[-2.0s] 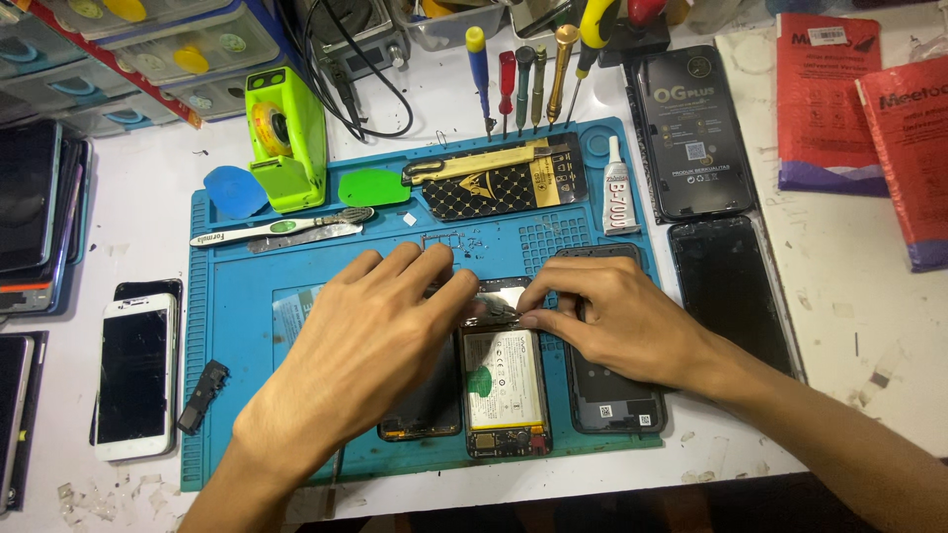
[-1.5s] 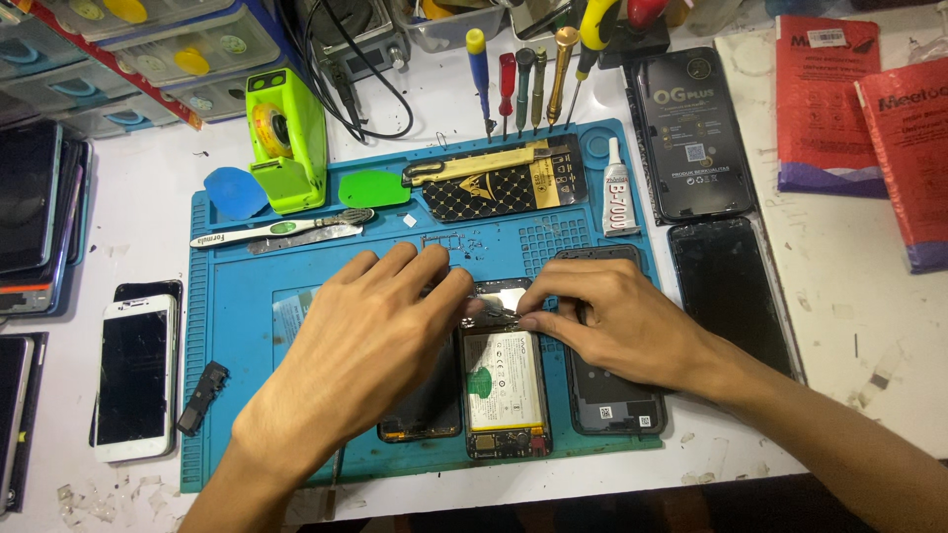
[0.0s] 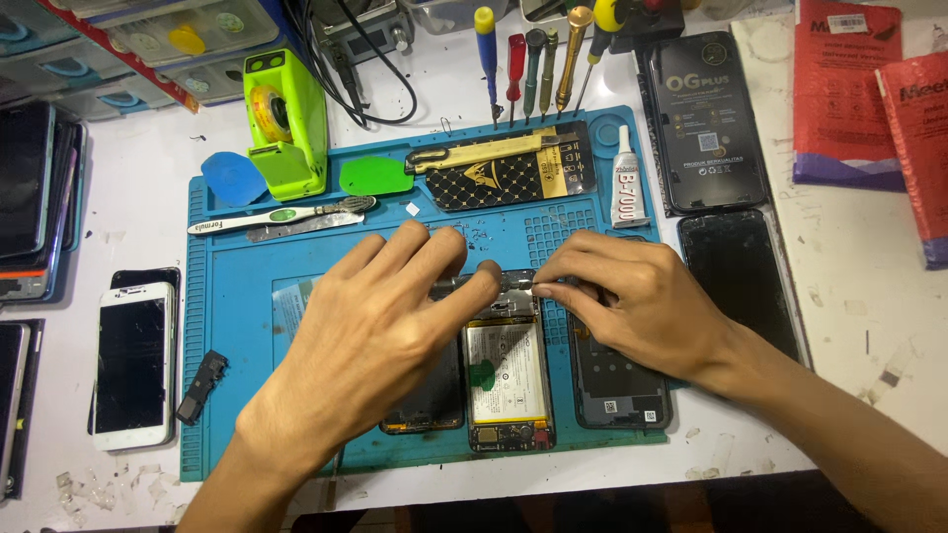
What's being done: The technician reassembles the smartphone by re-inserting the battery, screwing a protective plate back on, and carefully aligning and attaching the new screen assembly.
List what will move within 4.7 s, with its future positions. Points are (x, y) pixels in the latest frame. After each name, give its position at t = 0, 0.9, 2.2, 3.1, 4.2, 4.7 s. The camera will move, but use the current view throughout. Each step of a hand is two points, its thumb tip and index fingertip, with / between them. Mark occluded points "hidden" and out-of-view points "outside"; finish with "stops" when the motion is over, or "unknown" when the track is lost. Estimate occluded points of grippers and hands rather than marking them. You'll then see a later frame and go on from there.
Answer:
silver precision screwdriver: hidden hidden hidden hidden (460, 264) (286, 334)
left hand: (439, 270)/(469, 283) (473, 271)/(480, 272) (504, 260)/(517, 249) (526, 269)/(526, 241) (456, 268)/(416, 247) (295, 341)/(264, 359)
right hand: (539, 288)/(539, 288) (541, 311)/(569, 289) (538, 320)/(580, 295) (540, 315)/(573, 289) (538, 323)/(562, 291) (529, 345)/(527, 271)

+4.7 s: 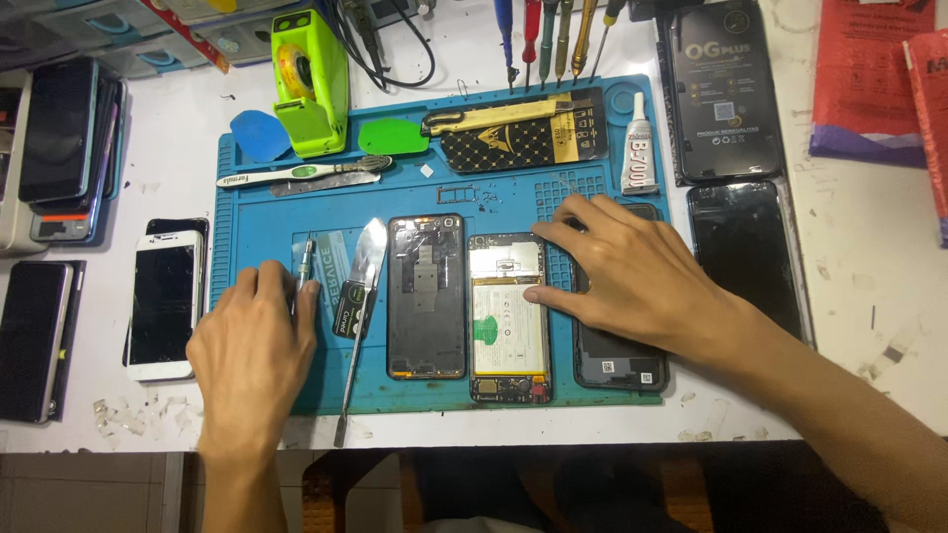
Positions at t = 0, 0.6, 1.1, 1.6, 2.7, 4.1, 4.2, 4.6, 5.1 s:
phone body with white battery: (508, 320) (508, 320) (493, 314) (511, 311) (389, 295) (558, 373) (559, 395) (531, 335) (498, 266)
black phone screen assembly: (427, 298) (427, 298) (554, 264) (596, 228) (522, 293) (494, 324) (494, 341) stops
silver precision screwdriver: (305, 269) (310, 291) stops
left hand: (313, 285)/(284, 301) (381, 299)/(373, 310) (483, 302)/(462, 312) (551, 324)/(469, 284) (333, 248)/(434, 269) (435, 265)/(455, 227) (428, 260)/(467, 260) (428, 268)/(449, 281) (442, 260)/(475, 261)
right hand: (533, 298)/(535, 228) (532, 313)/(536, 225) (553, 226)/(530, 238) (607, 195)/(570, 199) (528, 266)/(509, 256) (513, 333)/(472, 271) (511, 347)/(482, 321) (506, 351)/(477, 303) (533, 274)/(502, 272)

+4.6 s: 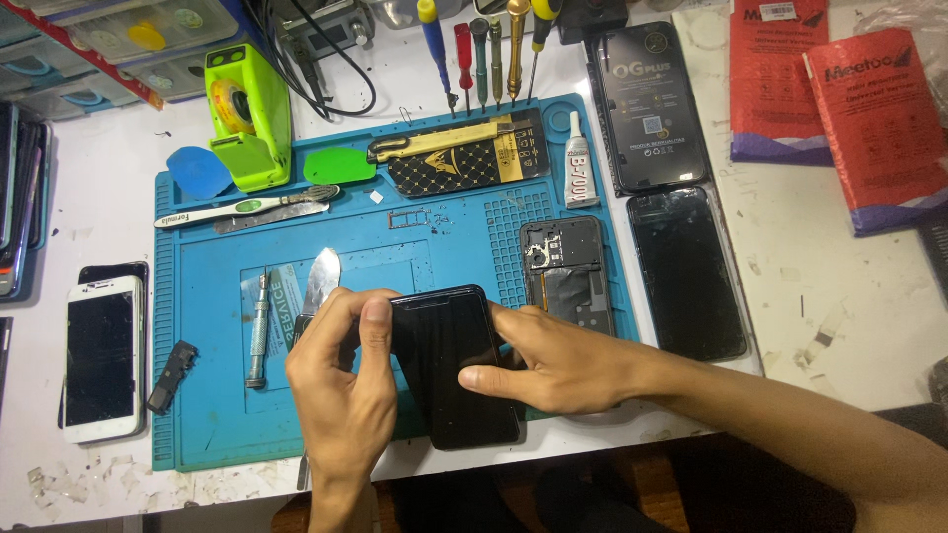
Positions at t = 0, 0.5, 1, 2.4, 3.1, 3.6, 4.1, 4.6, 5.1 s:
phone body with white battery: (487, 358) (450, 291) hidden hidden hidden hidden hidden hidden hidden
black phone screen assembly: (453, 367) (458, 366) (454, 339) (448, 306) (453, 291) (464, 266) (442, 283) (446, 315) (457, 338)
left hand: (377, 300)/(401, 311) (391, 292)/(426, 289) (411, 307)/(416, 326) (409, 318)/(417, 321) (418, 319)/(422, 321) (421, 319)/(432, 328) (341, 331)/(364, 319) (345, 325)/(373, 306) (352, 328)/(380, 363)
right hand: (463, 377)/(434, 329) (483, 298)/(454, 298) (492, 274)/(467, 269) (513, 252)/(507, 284) (488, 270)/(526, 275) (507, 251)/(487, 204) (511, 284)/(497, 263) (498, 287)/(481, 286) (486, 316)/(474, 323)

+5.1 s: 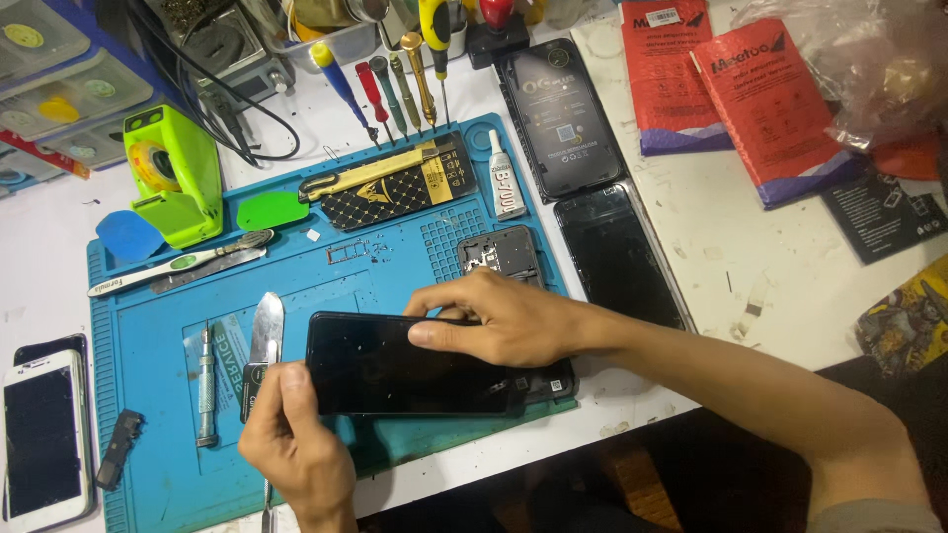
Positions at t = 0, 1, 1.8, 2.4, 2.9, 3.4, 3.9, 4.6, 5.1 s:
black phone screen assembly: (407, 364) (395, 332) (412, 299) (401, 302) (400, 309) (404, 309) (403, 309) (402, 316) (397, 319)
left hand: (288, 370)/(323, 401) (398, 374)/(290, 300) (383, 318)/(344, 219) (371, 326)/(325, 223) (352, 316)/(330, 233) (353, 318)/(332, 233) (349, 317)/(330, 234) (347, 317)/(331, 245) (344, 323)/(330, 242)
right hand: (413, 337)/(409, 346) (420, 310)/(408, 273) (421, 284)/(387, 244) (410, 286)/(380, 241) (410, 292)/(380, 258) (409, 290)/(381, 252) (409, 292)/(384, 243) (405, 299)/(387, 250) (401, 299)/(371, 267)

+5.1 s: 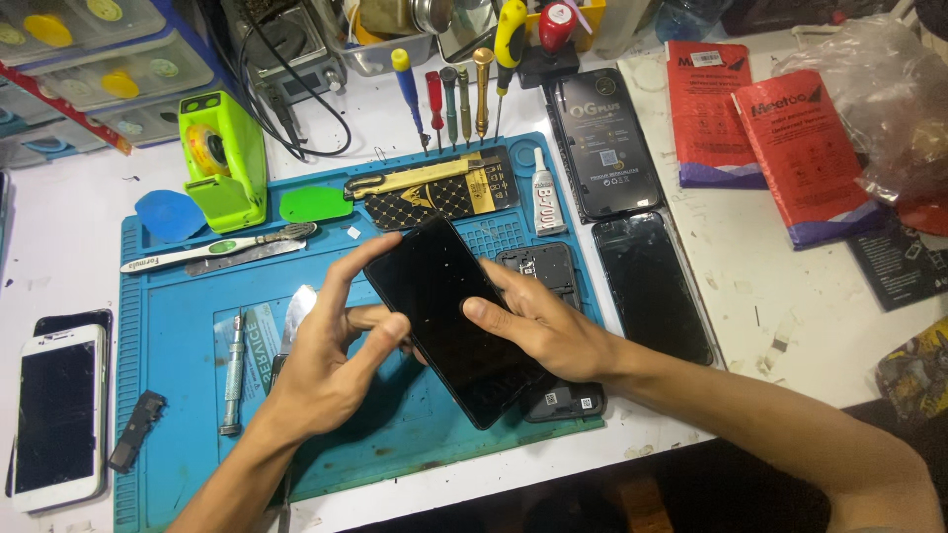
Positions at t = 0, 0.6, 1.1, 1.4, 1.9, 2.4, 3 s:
left hand: (403, 321)/(392, 239) (381, 303)/(393, 241) (384, 312)/(395, 240) (401, 324)/(393, 232) (413, 345)/(386, 228) (374, 310)/(393, 237) (405, 337)/(385, 228)

